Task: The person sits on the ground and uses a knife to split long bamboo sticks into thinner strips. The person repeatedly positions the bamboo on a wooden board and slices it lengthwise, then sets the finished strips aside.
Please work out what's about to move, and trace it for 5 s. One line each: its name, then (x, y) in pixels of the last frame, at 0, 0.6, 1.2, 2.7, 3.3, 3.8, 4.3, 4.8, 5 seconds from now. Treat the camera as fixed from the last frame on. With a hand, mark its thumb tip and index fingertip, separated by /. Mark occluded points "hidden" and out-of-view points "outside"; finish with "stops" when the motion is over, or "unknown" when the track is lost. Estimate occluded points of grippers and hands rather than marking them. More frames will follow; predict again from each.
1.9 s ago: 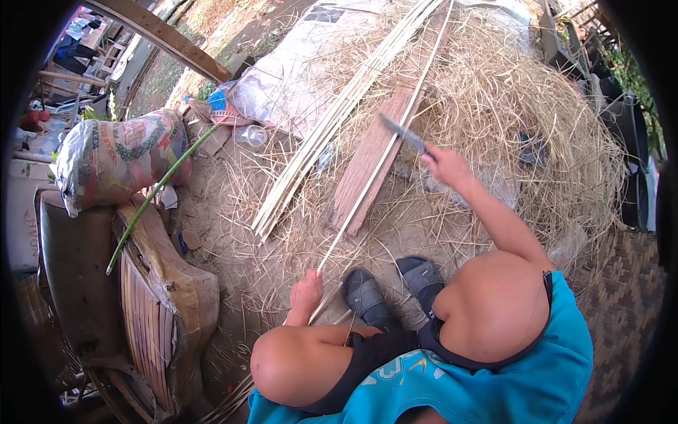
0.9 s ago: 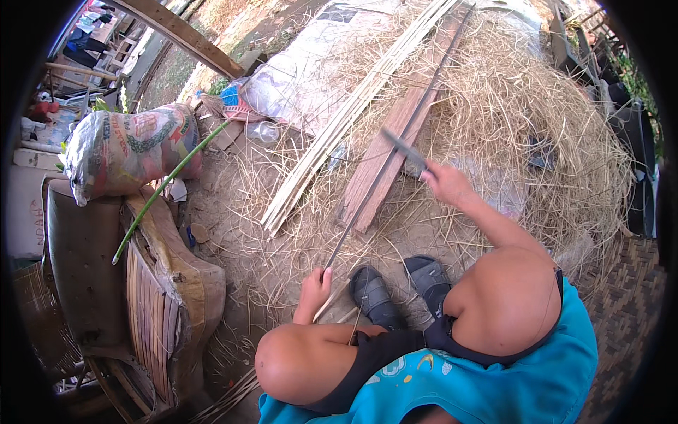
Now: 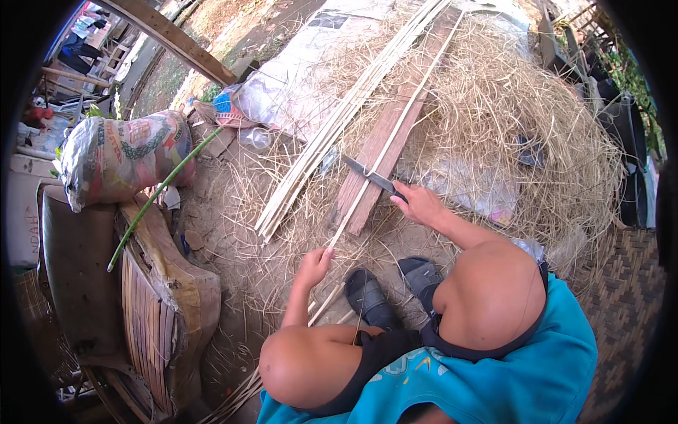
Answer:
knife with black handle: (376, 179) (441, 116) (429, 113) (396, 161) (353, 231) (352, 211) (367, 193) (374, 189) (418, 128)
long thin bamboo strip: (389, 143) (396, 143) (379, 147) (389, 139) (381, 156) (374, 144) (379, 152) (373, 153) (376, 168)
left hand: (330, 249)/(329, 261) (326, 274)/(329, 282) (309, 278)/(309, 286) (329, 254)/(327, 265) (330, 265)/(324, 271) (331, 246)/(330, 258) (320, 270)/(321, 288) (325, 245)/(328, 256) (321, 261)/(323, 276)
right hand: (394, 202)/(394, 187) (432, 153)/(433, 146) (439, 132)/(442, 130) (408, 187)/(409, 175) (388, 227)/(385, 212) (395, 192)/(394, 180) (407, 188)/(408, 175) (406, 198)/(402, 186) (427, 154)/(429, 144)

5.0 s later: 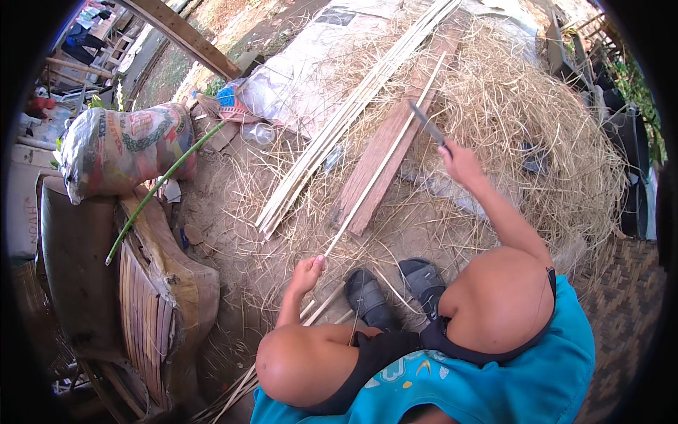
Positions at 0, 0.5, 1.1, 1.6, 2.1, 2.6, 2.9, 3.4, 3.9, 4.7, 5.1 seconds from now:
knife with black handle: (430, 127) (377, 180) (367, 187) (452, 115) (433, 121) (450, 116) (405, 148) (409, 154) (452, 135) (419, 149) (418, 142)
long thin bamboo strip: (383, 164) (351, 210) (360, 167) (359, 204) (351, 202) (367, 189) (363, 195) (352, 213) (358, 213) (360, 207) (357, 204)
left hand: (320, 257)/(321, 273) (323, 253)/(317, 257) (326, 232)/(323, 243) (310, 283)/(308, 292) (308, 276)/(305, 289) (320, 263)/(314, 271) (316, 271)/(312, 282) (295, 287)/(295, 306) (324, 260)/(326, 269) (330, 243)/(327, 260) (326, 246)/(323, 265)
right hand: (437, 154)/(439, 145) (395, 199)/(395, 187) (407, 183)/(408, 170) (460, 134)/(464, 137) (443, 141)/(446, 142) (458, 137)/(462, 135) (421, 168)/(423, 156) (427, 173)/(428, 160) (449, 156)/(454, 153) (430, 175)/(432, 166) (432, 163)/(434, 149)

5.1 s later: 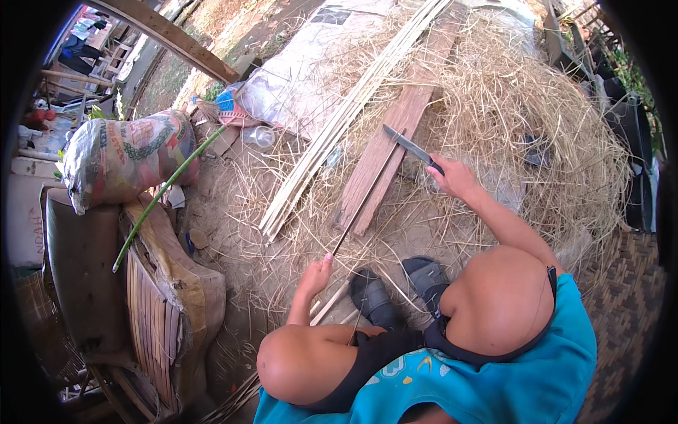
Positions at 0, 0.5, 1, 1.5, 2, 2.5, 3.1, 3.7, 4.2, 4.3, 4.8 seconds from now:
knife with black handle: (413, 148) (425, 169) (408, 170) (433, 149) (429, 157) (366, 170) (338, 188) (340, 166) (326, 181) (329, 185) (323, 233)
long thin bamboo strip: (357, 214) (332, 288) hidden hidden hidden hidden hidden hidden hidden hidden hidden
long thin bamboo strip: hidden hidden hidden (371, 49) (415, 84) (405, 119) (383, 118) (380, 116) (364, 134) (370, 133) (373, 140)
left hand: (327, 257)/(326, 274) (293, 344)/(293, 349) (256, 209)/(256, 211) (276, 146)/(271, 141) (353, 173)/(352, 186) (403, 124)/(398, 125) (384, 116)/(382, 116) (383, 108)/(383, 114) (375, 114)/(375, 122) (380, 114)/(380, 123) (382, 119)/(378, 127)
right hand: (428, 170)/(430, 155) (441, 190)/(442, 177) (421, 196)/(425, 180) (447, 173)/(449, 159) (441, 196)/(438, 183) (391, 199)/(389, 200) (363, 225)/(362, 230) (370, 197)/(371, 199) (355, 195)/(356, 196) (355, 202)/(359, 203) (351, 252)/(347, 240)

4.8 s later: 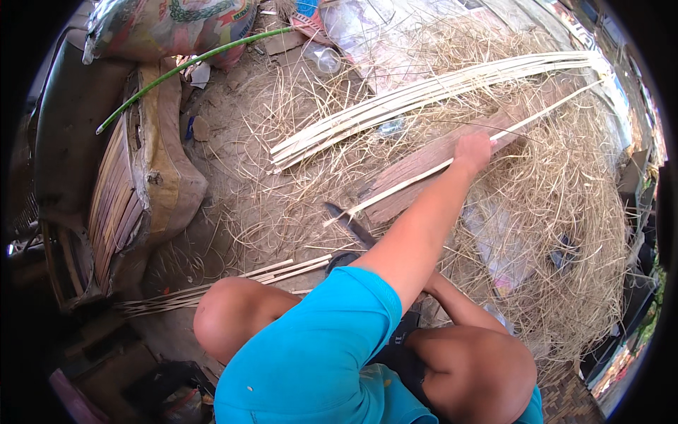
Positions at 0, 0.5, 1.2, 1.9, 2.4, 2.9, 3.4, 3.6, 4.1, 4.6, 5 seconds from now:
knife with black handle: (352, 225) (381, 180) (332, 232) (458, 207) (498, 208) (392, 262) (483, 217) (536, 218) (470, 231) (486, 213) (483, 212)
long thin bamboo strip: (468, 152) (460, 140) (472, 146) (476, 171) (503, 181) (508, 188) (505, 183) (511, 188) (506, 195) (487, 184) (455, 198)
left hand: (496, 141)/(483, 141) (486, 130)/(474, 129) (494, 142)/(483, 142) (326, 246)/(327, 259) (330, 257)/(323, 270) (329, 268)/(319, 266) (323, 265)/(314, 270) (331, 271)/(322, 273) (354, 272)/(342, 275) (298, 254)/(291, 265) (149, 231)/(149, 237)
right hand: (375, 270)/(376, 250) (396, 239)/(401, 216) (370, 278)/(370, 252) (455, 256)/(469, 236) (492, 246)/(498, 237) (444, 279)/(453, 257) (486, 258)/(492, 248) (527, 249)/(530, 243) (471, 268)/(477, 256) (484, 251)/(493, 236) (481, 247)/(493, 231)

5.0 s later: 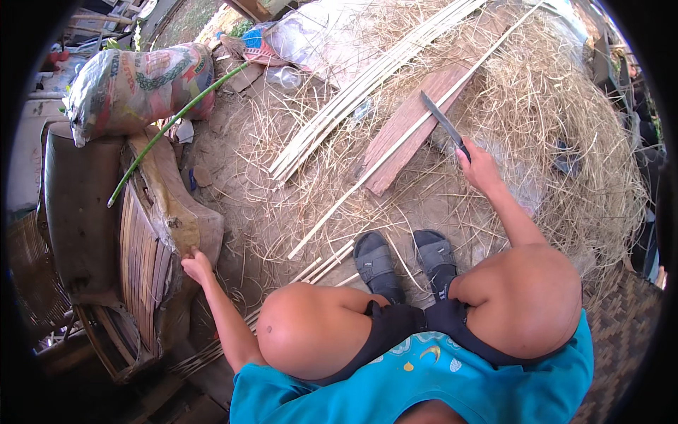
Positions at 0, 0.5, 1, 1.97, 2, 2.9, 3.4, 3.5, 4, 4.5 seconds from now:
knife with black handle: (445, 124) (474, 111) (485, 106) (520, 94) (533, 96) (521, 77) (465, 119) (417, 174) (411, 188) (481, 92)
long thin bamboo strip: (417, 124) (461, 103) (461, 102) (457, 102) (459, 100) (457, 99) (447, 123) (441, 126) (437, 130) (429, 128)
left hand: (191, 245)/(192, 254) (341, 227)/(340, 240) (337, 235)/(331, 244) (326, 239)/(320, 254) (321, 245)/(315, 258) (323, 254)/(318, 269) (359, 224)/(348, 229) (347, 235)/(337, 241) (357, 222)/(355, 236) (337, 245)/(331, 251)
right hand: (458, 150)/(463, 136) (485, 137)/(487, 134) (496, 130)/(495, 129) (516, 132)/(516, 130) (535, 117)/(536, 119) (527, 100)/(529, 100) (476, 151)/(476, 135) (460, 166)/(459, 149) (468, 170)/(466, 151) (490, 118)/(494, 116)

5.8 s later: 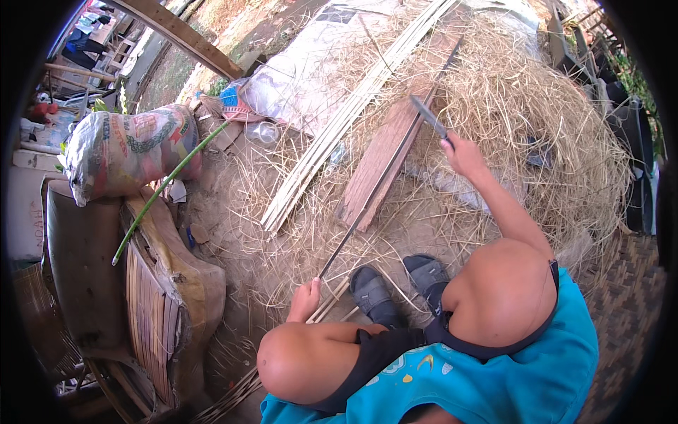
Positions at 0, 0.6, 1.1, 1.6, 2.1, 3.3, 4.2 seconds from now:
knife with black handle: (431, 120) (384, 161) (355, 217) (374, 198) (422, 124) (408, 124) (342, 247)
long thin bamboo strip: (386, 174) (372, 166) (374, 172) (375, 176) (363, 201) (364, 197) (348, 204)
left hand: (317, 280)/(314, 289) (334, 250)/(331, 260) (323, 254)/(326, 273) (336, 244)/(337, 254) (309, 289)/(310, 298) (313, 301)/(314, 311) (326, 261)/(325, 272)
right hand: (443, 143)/(447, 141) (403, 181)/(405, 169) (400, 196)/(400, 183) (402, 201)/(402, 187) (433, 142)/(438, 138) (429, 141)/(432, 132) (382, 227)/(378, 212)

